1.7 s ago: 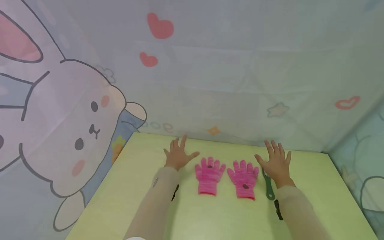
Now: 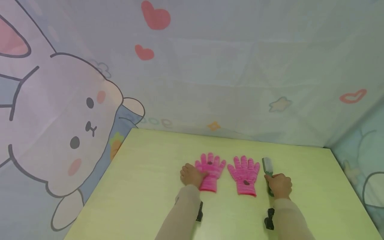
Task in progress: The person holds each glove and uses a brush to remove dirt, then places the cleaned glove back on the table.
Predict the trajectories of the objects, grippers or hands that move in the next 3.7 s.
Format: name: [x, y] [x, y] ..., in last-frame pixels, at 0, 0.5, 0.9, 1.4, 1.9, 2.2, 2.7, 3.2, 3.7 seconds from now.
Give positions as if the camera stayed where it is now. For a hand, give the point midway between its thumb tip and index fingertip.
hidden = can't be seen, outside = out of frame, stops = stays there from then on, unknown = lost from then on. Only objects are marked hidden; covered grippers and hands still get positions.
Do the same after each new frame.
pink knit glove: [210, 172] [210, 172] [209, 173] [206, 171] [206, 165] [208, 160] stops
green cleaning brush: [269, 175] [268, 175] [270, 175] [269, 176] [268, 166] [255, 153] [232, 144] [223, 150] [221, 151]
left hand: [199, 168] [200, 169] [199, 165] [201, 163] [203, 155] [204, 150] [205, 146] [205, 149] [206, 151]
right hand: [263, 174] [265, 175] [266, 176] [265, 177] [262, 164] [250, 152] [230, 147] [220, 152] [220, 153]

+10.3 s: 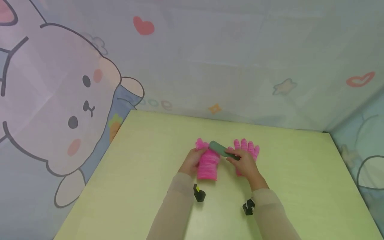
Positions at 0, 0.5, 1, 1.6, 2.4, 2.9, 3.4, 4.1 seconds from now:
pink knit glove: [208, 160] [207, 165] [205, 167] [209, 154] [214, 159] [222, 155] [223, 157] [216, 153]
green cleaning brush: [224, 151] [225, 154] [225, 154] [235, 147] [234, 149] [236, 145] stops
left hand: [205, 147] [202, 152] [203, 154] [207, 147] [207, 150] [208, 150] [214, 149] [214, 151]
right hand: [223, 153] [224, 156] [223, 155] [221, 148] [220, 149] [221, 145] stops

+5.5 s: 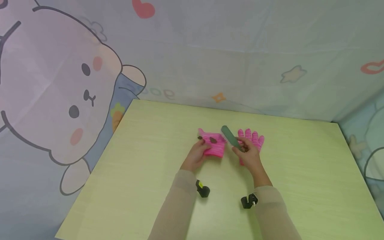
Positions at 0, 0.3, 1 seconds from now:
green cleaning brush: [233, 139] [231, 142] [225, 146]
right hand: [230, 142] [229, 143] [224, 147]

